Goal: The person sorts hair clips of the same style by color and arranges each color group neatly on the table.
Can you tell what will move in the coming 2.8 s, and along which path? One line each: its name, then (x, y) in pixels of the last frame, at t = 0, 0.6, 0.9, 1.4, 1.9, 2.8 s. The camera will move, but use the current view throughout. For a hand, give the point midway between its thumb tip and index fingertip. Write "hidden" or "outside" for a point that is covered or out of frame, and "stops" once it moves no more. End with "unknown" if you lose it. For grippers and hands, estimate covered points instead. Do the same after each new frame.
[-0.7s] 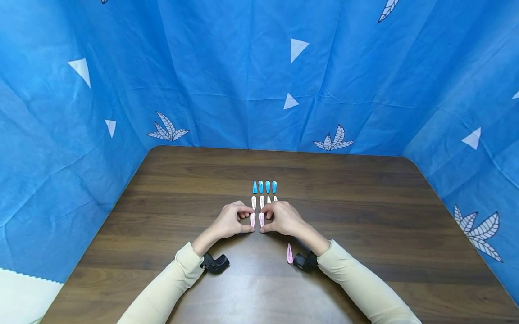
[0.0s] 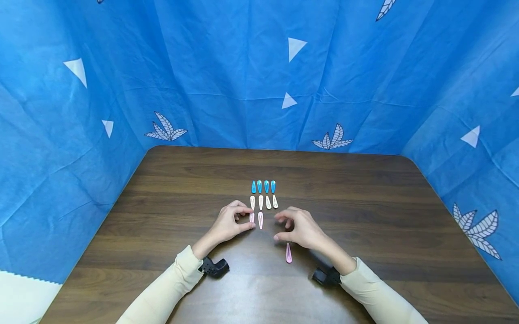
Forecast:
pink snap hair clip: (289, 254) (289, 254) (288, 254) (288, 254) (288, 253) (275, 219)
right hand: (274, 231) (285, 254) (286, 257) (285, 258) (286, 257) (273, 223)

